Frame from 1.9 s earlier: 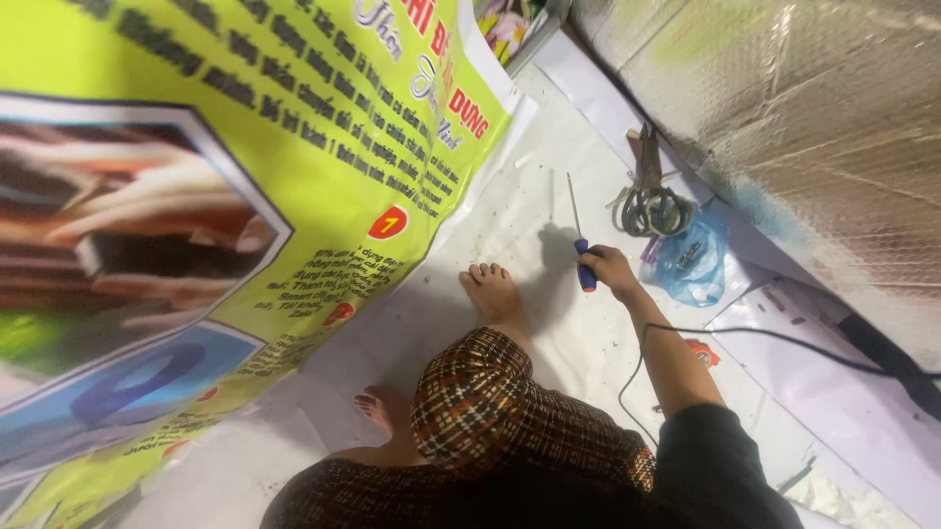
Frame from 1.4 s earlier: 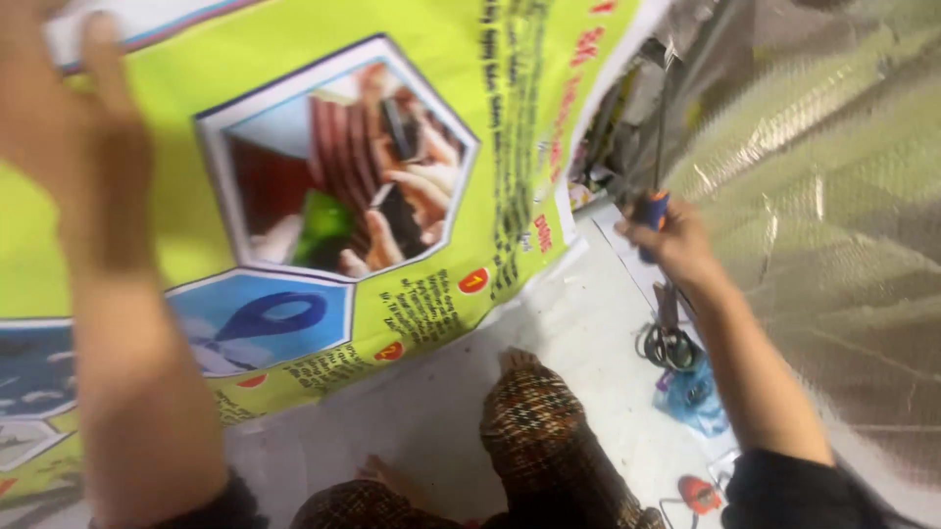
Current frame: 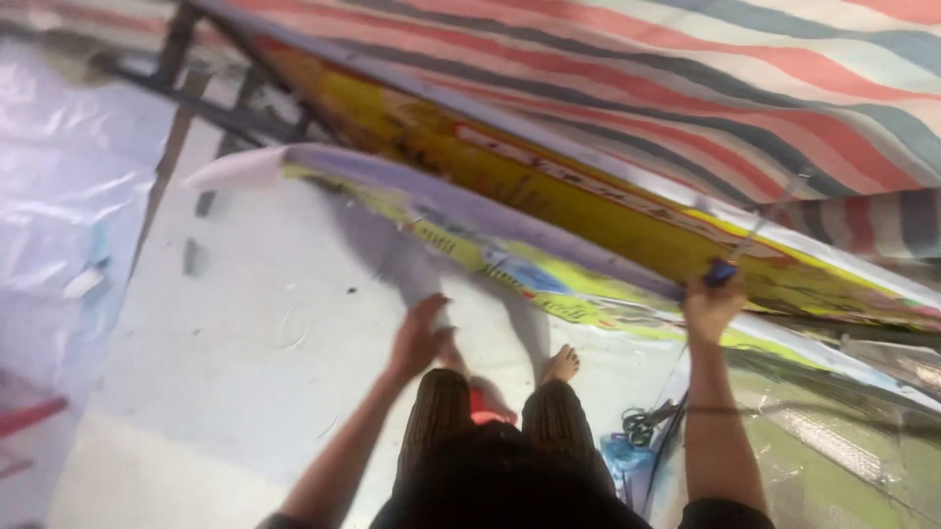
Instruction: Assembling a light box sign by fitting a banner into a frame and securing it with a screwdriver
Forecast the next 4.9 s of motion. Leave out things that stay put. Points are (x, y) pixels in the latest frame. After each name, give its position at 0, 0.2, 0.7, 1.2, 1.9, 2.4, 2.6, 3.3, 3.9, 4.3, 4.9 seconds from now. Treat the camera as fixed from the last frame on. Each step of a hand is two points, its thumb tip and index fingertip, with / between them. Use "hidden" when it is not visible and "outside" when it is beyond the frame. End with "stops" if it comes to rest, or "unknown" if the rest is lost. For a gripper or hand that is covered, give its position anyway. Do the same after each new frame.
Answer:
blue and orange screwdriver: (738, 251) (752, 256) (754, 265) (741, 256) (737, 267) (740, 274) (738, 274) (742, 279) (733, 254) (721, 247) (269, 120)
lime green printed banner: (507, 257) (493, 257) (480, 242) (357, 214) (340, 251) (348, 278) (349, 287) (330, 263) (399, 183) (394, 173) (245, 115)
left hand: (449, 330)/(445, 298) (338, 302)/(329, 286) (231, 186)/(267, 197) (156, 189)/(147, 186) (159, 297)/(154, 300) (195, 395)/(205, 387) (206, 416)/(218, 416) (132, 293)/(119, 286) (149, 77)/(100, 69) (157, 77)/(122, 52) (153, 77)/(150, 51)
right hand: (702, 273)/(705, 269) (705, 276)/(720, 262) (719, 283)/(731, 277) (715, 283)/(725, 275) (713, 282)/(722, 271) (714, 284)/(726, 283) (717, 279)/(728, 282) (724, 284)/(732, 281) (711, 279)/(725, 272) (699, 246)/(693, 256) (276, 128)/(290, 127)

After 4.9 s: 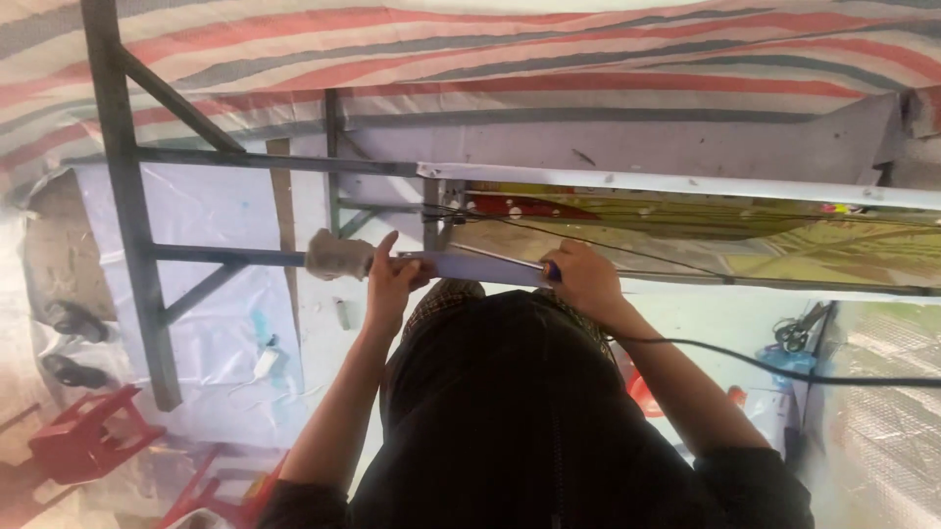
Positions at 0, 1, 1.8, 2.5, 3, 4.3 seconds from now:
blue and orange screwdriver: (529, 264) (555, 269) (556, 257) stops
left hand: (413, 263)/(389, 232) (403, 267)/(410, 247) (396, 256)/(401, 256) (412, 247)/(417, 246) (407, 245)/(416, 232) (245, 100)/(240, 84)
right hand: (544, 273)/(550, 265) (560, 276)/(570, 276) stops

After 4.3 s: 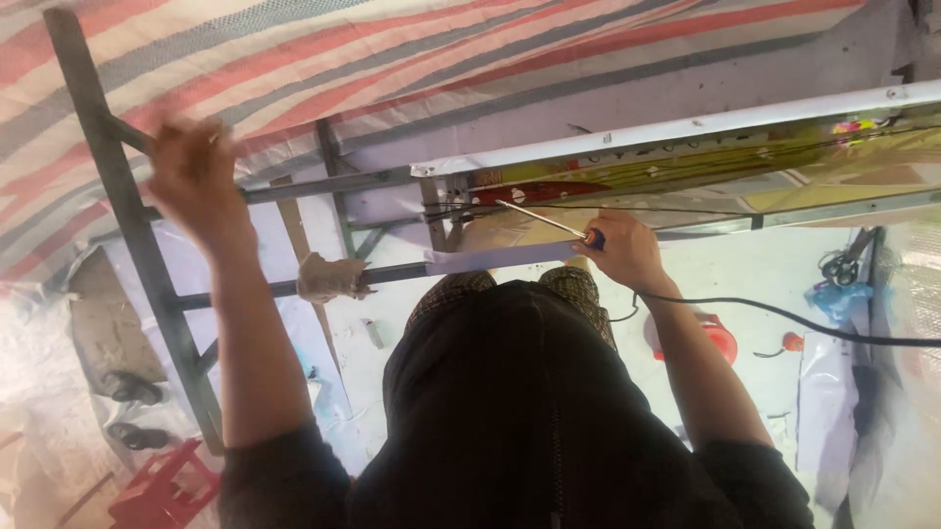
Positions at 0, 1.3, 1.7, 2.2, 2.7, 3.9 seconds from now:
blue and orange screwdriver: (570, 231) (577, 245) (579, 239) (584, 235) (587, 233) (600, 237)
lime green printed banner: (522, 256) (510, 273) (514, 272) (529, 254) (534, 249) (543, 256)
left hand: (234, 141)/(226, 126) (452, 299)/(447, 278) (439, 283)/(443, 289) (442, 260)/(436, 257) (469, 296)/(446, 293) (465, 284)/(451, 268)
right hand: (574, 245)/(593, 243) (584, 245)/(595, 247) (579, 247)/(596, 242) (584, 246)/(599, 238) (588, 248)/(605, 237) (590, 255)/(608, 248)

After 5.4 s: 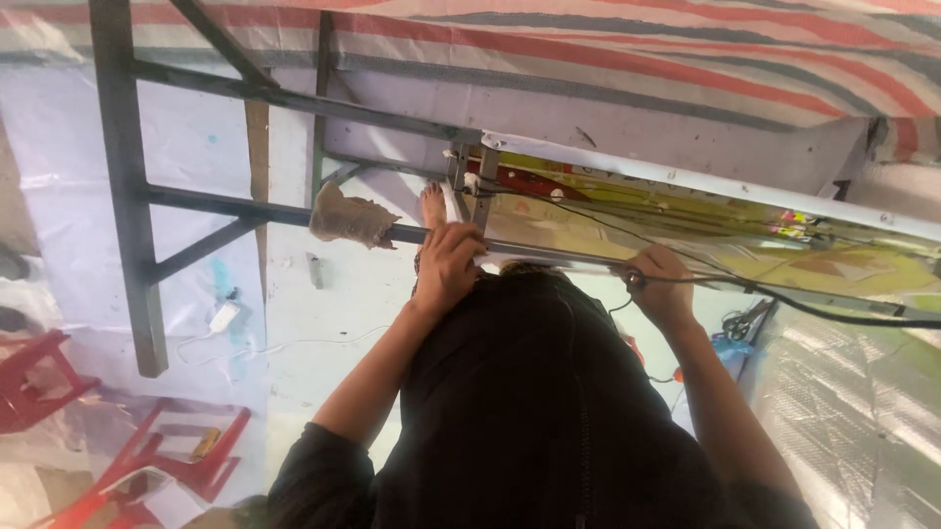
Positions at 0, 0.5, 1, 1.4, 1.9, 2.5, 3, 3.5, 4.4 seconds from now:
blue and orange screwdriver: (612, 269) (609, 253) (612, 250) (627, 274) (591, 267) (539, 242) (536, 236) (531, 231) (580, 230)
lime green printed banner: (551, 259) (546, 256) (544, 253) (562, 256) (550, 254) (513, 250) (513, 250) (505, 247) (514, 246)
left hand: (478, 249)/(480, 254) (477, 246)/(470, 240) (479, 249)/(468, 237) (478, 245)/(469, 234) (486, 243)/(470, 239) (475, 245)/(470, 240) (476, 252)/(465, 246) (477, 250)/(459, 240) (477, 246)/(464, 235)
right hand: (620, 267)/(629, 273) (607, 263)/(621, 263) (611, 258)/(626, 260) (611, 276)/(621, 279) (588, 268)/(599, 257) (548, 251)/(556, 253) (538, 253)/(553, 253) (533, 248)/(548, 252) (539, 258)/(544, 244)

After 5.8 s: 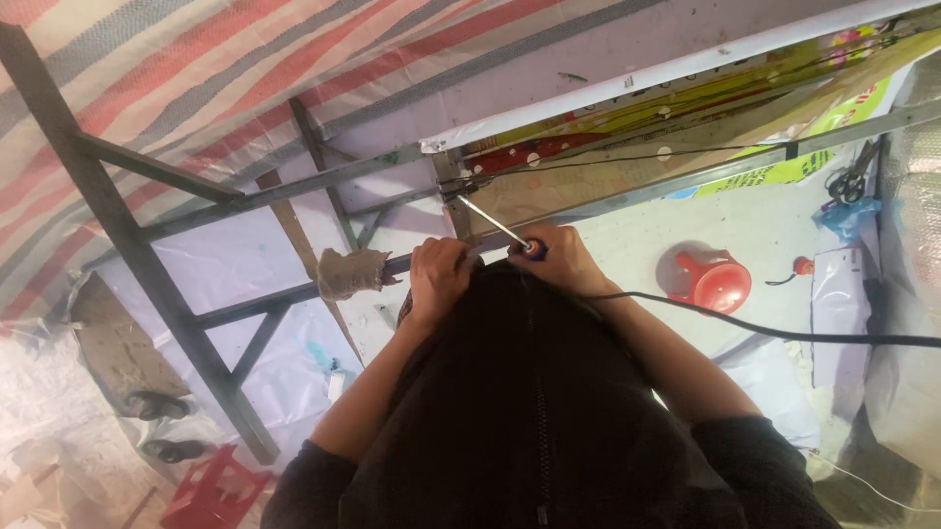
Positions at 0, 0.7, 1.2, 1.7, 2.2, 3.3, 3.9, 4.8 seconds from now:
blue and orange screwdriver: (516, 238) (505, 242) (484, 248) (485, 248) (483, 245) (486, 249) (485, 253) (481, 228)
lime green printed banner: (735, 179) (735, 183) (733, 186) (732, 186) (732, 186) (724, 192) (724, 188) (709, 191)
left hand: (475, 257)/(466, 257) (473, 241)/(468, 243) (472, 244)/(479, 246) (473, 243)/(477, 243) (476, 242)/(475, 240) (481, 241)/(479, 248) (479, 248)/(480, 254) (471, 254)/(460, 257)
right hand: (511, 263)/(518, 246) (497, 262)/(509, 248) (491, 252)/(497, 250) (492, 251)/(498, 250) (487, 255)/(492, 245) (495, 245)/(507, 236) (500, 241)/(515, 251) (489, 248)/(504, 236)

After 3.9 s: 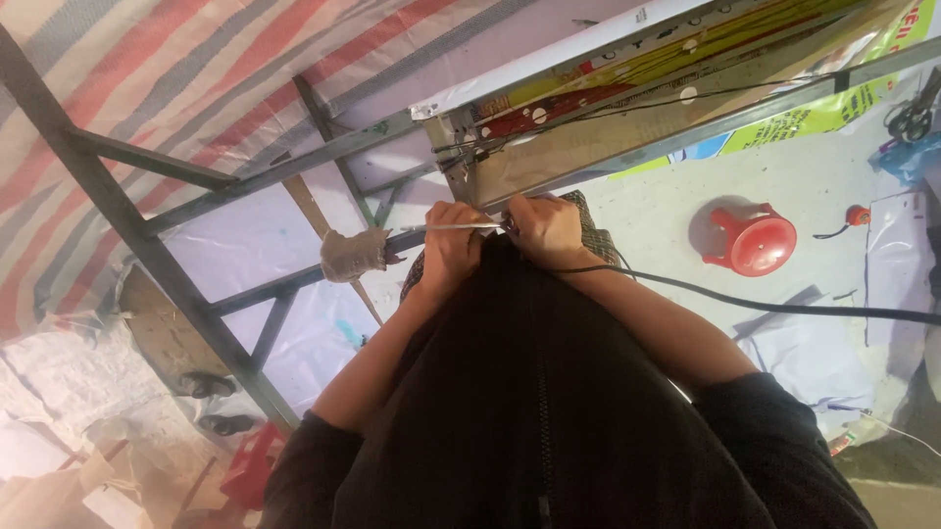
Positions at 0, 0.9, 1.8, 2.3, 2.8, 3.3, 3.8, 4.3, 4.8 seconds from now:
blue and orange screwdriver: (490, 225) (485, 198) (476, 189) (476, 184) (612, 110) (623, 227) (565, 264) (539, 281) (538, 270)
lime green printed banner: (757, 134) (739, 139) (734, 141) (740, 146) (745, 148) (785, 164) (788, 178) (768, 200) (760, 188)
left hand: (483, 219)/(485, 226) (476, 227)/(465, 230) (473, 219)/(459, 222) (471, 217)/(448, 200) (470, 216)/(463, 205) (482, 229)/(487, 217) stops
right hand: (505, 211)/(522, 221) (494, 219)/(510, 205) (494, 212)/(503, 201) (475, 217)/(488, 179) (600, 142)/(619, 63) (660, 247)/(636, 238) (587, 264)/(597, 253) (562, 269)/(570, 267) (557, 257)/(568, 254)

